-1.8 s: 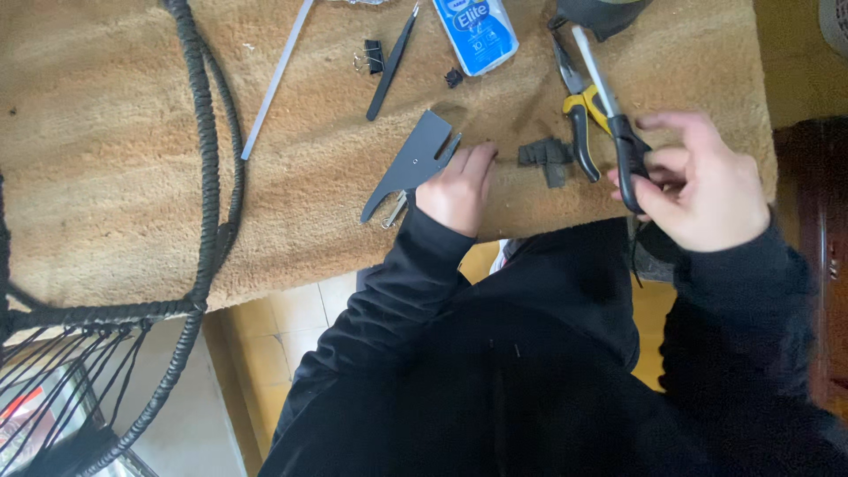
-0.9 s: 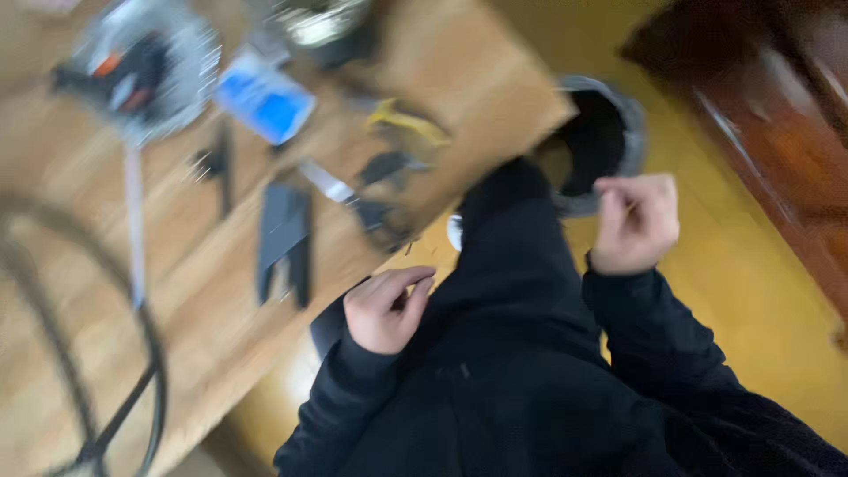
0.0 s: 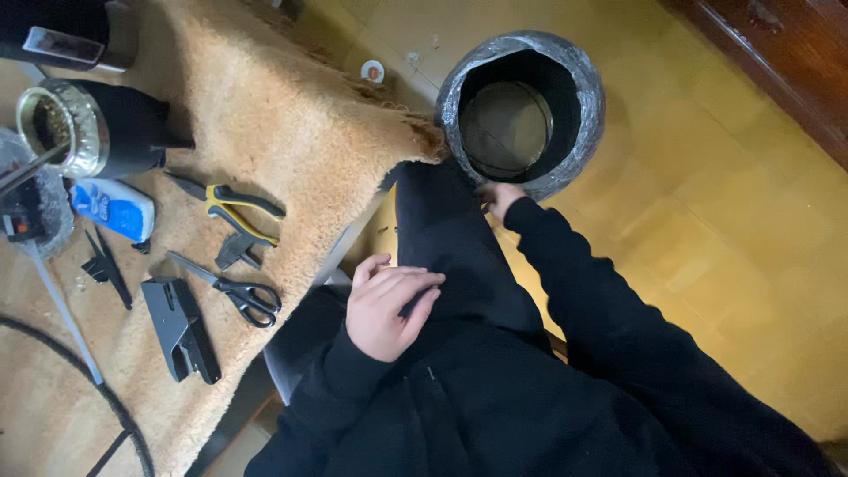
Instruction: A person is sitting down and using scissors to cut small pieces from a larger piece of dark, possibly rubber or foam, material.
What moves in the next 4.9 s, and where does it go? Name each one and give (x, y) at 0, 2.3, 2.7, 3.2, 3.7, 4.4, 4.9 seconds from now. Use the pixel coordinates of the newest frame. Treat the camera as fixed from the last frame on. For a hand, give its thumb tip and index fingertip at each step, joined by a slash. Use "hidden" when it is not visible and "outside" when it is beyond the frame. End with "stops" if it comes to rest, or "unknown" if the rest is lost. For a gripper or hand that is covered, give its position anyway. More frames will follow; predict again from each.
thin dark cord: hidden (502, 361) (437, 326) (467, 356) (437, 350) (411, 348) (459, 321)
left hand: (439, 295)/(443, 285) (321, 308)/(296, 309) (373, 310)/(381, 287) (412, 345)/(410, 319) (326, 320)/(313, 308) (456, 373)/(480, 394) (398, 294)/(450, 316)
right hand: (477, 207)/(462, 195) (535, 408)/(536, 397) (509, 401)/(509, 388) (495, 388)/(502, 380) (539, 396)/(541, 392) (473, 376)/(481, 367) (504, 366)/(509, 360)

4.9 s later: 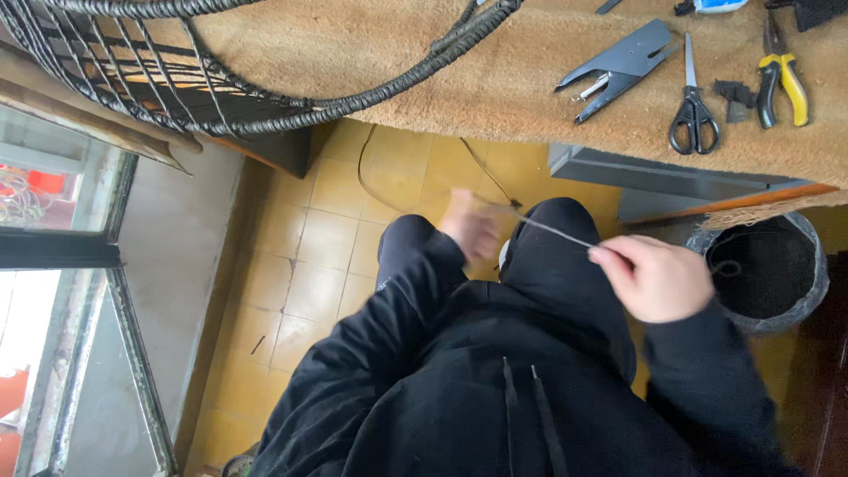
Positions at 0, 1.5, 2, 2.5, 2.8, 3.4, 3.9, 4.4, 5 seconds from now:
black-handled scissors: (690, 94) (690, 94) (690, 94) (690, 94) (690, 94) (690, 94) (690, 94) (697, 93) (618, 285)
thin dark cord: (530, 221) (515, 225) (502, 220) (550, 226) (497, 218) (496, 220) (471, 212) (520, 248) (500, 230)
left hand: (453, 192)/(500, 231) (437, 218)/(444, 219) (557, 244)/(572, 263) (500, 205)/(528, 207) (547, 254)/(563, 250) (550, 247)/(582, 242) (520, 234)/(523, 244) (515, 254)/(531, 258) (488, 240)/(506, 237)
right hand: (598, 257)/(601, 254) (601, 282)/(602, 283) (575, 269)/(575, 263) (586, 272)/(584, 275) (568, 278)/(572, 279) (572, 272)/(574, 272) (587, 264)/(586, 269) (690, 139)/(721, 113) (613, 346)/(610, 304)

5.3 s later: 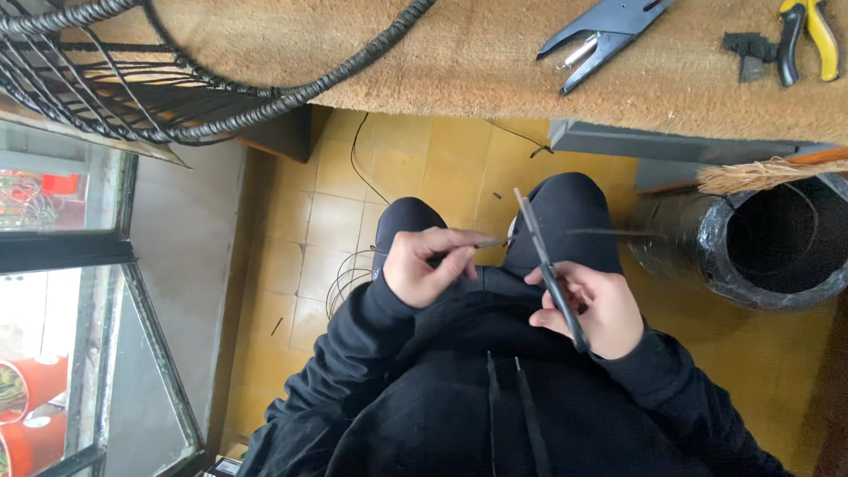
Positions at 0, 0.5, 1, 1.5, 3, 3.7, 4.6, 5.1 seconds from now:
black-handled scissors: (550, 272) (527, 278) (572, 189) (659, 60) stops
thin dark cord: (484, 242) (487, 263) (476, 240) (604, 145) outside outside outside outside
yellow and black pliers: (803, 11) (803, 11) (803, 11) (803, 11) (351, 160) (206, 204) (192, 80) (220, 51)
left hand: (475, 254)/(490, 244) (487, 271)/(504, 260) (470, 255)/(486, 245) (600, 155)/(609, 168) outside outside outside outside
right hand: (527, 328)/(531, 288) (509, 319)/(520, 304) (566, 257)/(588, 213) (685, 87)/(703, 77) (396, 215)/(343, 136) (234, 226)/(188, 178) (216, 92)/(182, 45) (254, 47)/(218, 16)

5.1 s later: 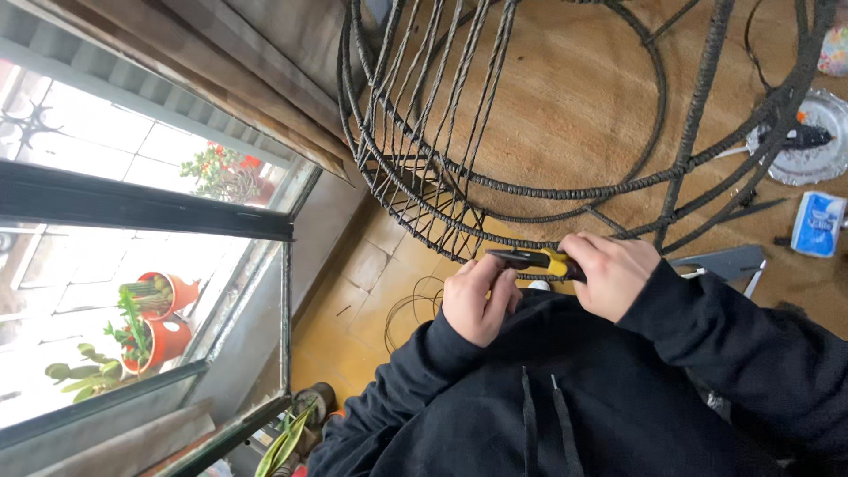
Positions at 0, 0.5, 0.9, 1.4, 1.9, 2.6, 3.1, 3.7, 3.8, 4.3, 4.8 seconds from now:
thin dark cord: (485, 258) (461, 236) (456, 222) (446, 187) (479, 213) (501, 192) (493, 188) (485, 183) (486, 183) (473, 176) (480, 180)
yellow and black pliers: (554, 264) (536, 248) (522, 250) (570, 248) (577, 257) (594, 233) (567, 207) (564, 199) (563, 198) (560, 188) (584, 256)
left hand: (513, 275)/(512, 290) (487, 259)/(489, 264) (474, 245)/(474, 256) (470, 215)/(451, 197) (496, 206)/(498, 198) (509, 207)/(499, 198) (510, 207)/(498, 197) (505, 204)/(499, 202) (504, 202)/(499, 201) (502, 193)/(493, 189) (498, 181)/(489, 195)
right hand: (578, 277)/(565, 254) (556, 265)/(546, 243) (533, 274)/(534, 245) (574, 273)/(571, 237) (586, 284)/(587, 249) (616, 265)/(612, 218) (605, 233)/(600, 202) (602, 223)/(598, 197) (594, 226)/(598, 189) (598, 207)/(595, 172) (591, 273)/(601, 244)

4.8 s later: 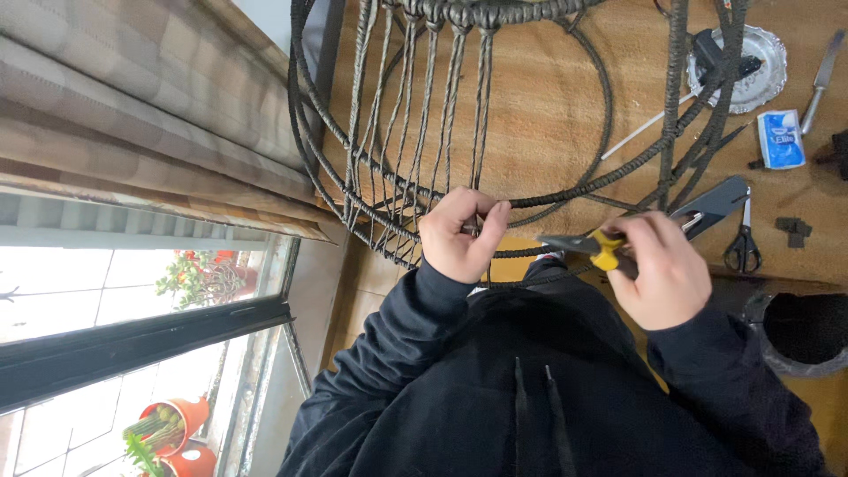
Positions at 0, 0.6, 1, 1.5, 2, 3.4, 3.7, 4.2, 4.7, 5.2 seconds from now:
thin dark cord: (488, 212) (501, 216) (493, 211) (495, 243) (743, 225) (827, 172) (828, 188) (810, 204) (831, 197) (840, 196)
yellow and black pliers: (604, 249) (603, 253) (597, 256) (607, 264) (721, 231) hidden hidden hidden hidden hidden
blue tissue pack: (780, 139) (780, 139) (780, 139) (780, 139) (780, 139) (780, 139) (806, 163) (814, 164) stops
black tweezers: (722, 143) (722, 143) (722, 143) (722, 143) (722, 143) (722, 143) (726, 154) (727, 153) (721, 156) (790, 164)
black binder clip: hidden hidden hidden (716, 133) (716, 133) hidden hidden (743, 167) (781, 180) (781, 180)
left hand: (507, 208)/(500, 223) (512, 225)/(509, 218) (506, 217)/(503, 221) (510, 243)/(472, 200) (740, 234)/(756, 242) (835, 183)/(843, 188) (832, 199)/(847, 204) (815, 213)/(830, 217) (837, 209)/(847, 213) (846, 206)/outside
right hand: (614, 262)/(613, 232) (617, 275)/(606, 240) (611, 281)/(600, 244) (599, 291)/(602, 264) (698, 269)/(721, 256) (697, 154)/(708, 128) (710, 158)/(722, 135) (730, 176)/(738, 165) (715, 170)/(706, 156) (754, 191)/(750, 188)

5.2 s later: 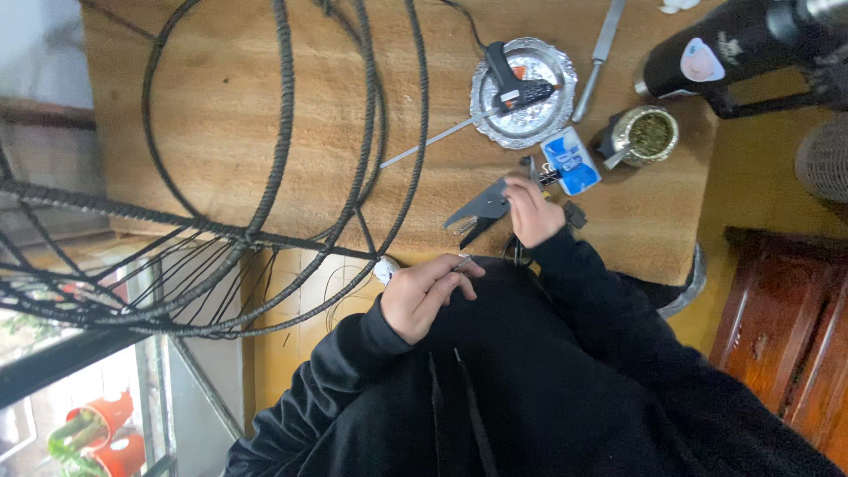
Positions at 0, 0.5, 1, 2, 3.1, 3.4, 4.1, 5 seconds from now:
thin dark cord: (461, 262) (502, 259) (464, 258) (409, 247) (351, 271) (316, 315) (320, 328) (328, 323)
black hot glue gun: (513, 90) (513, 90) (513, 90) (513, 90) (465, 202) (464, 189) (461, 236) (465, 229)
ornate silver plate: (522, 93) (522, 93) (521, 90) (464, 152) (443, 169) stops
left hand: (456, 278)/(481, 276) (492, 272)/(517, 277) (457, 271)/(482, 272) (408, 263)/(424, 263) (354, 281)/(365, 272) (307, 326)/(310, 311) (295, 360)/(317, 330) (303, 352)/(321, 326)
right hand: (506, 199)/(502, 196) (547, 219)/(556, 194) (491, 140)/(503, 133) (478, 118)/(471, 108) (480, 223)/(499, 196) (463, 253)/(481, 223) (448, 257)/(459, 226) (461, 254)/(464, 218)

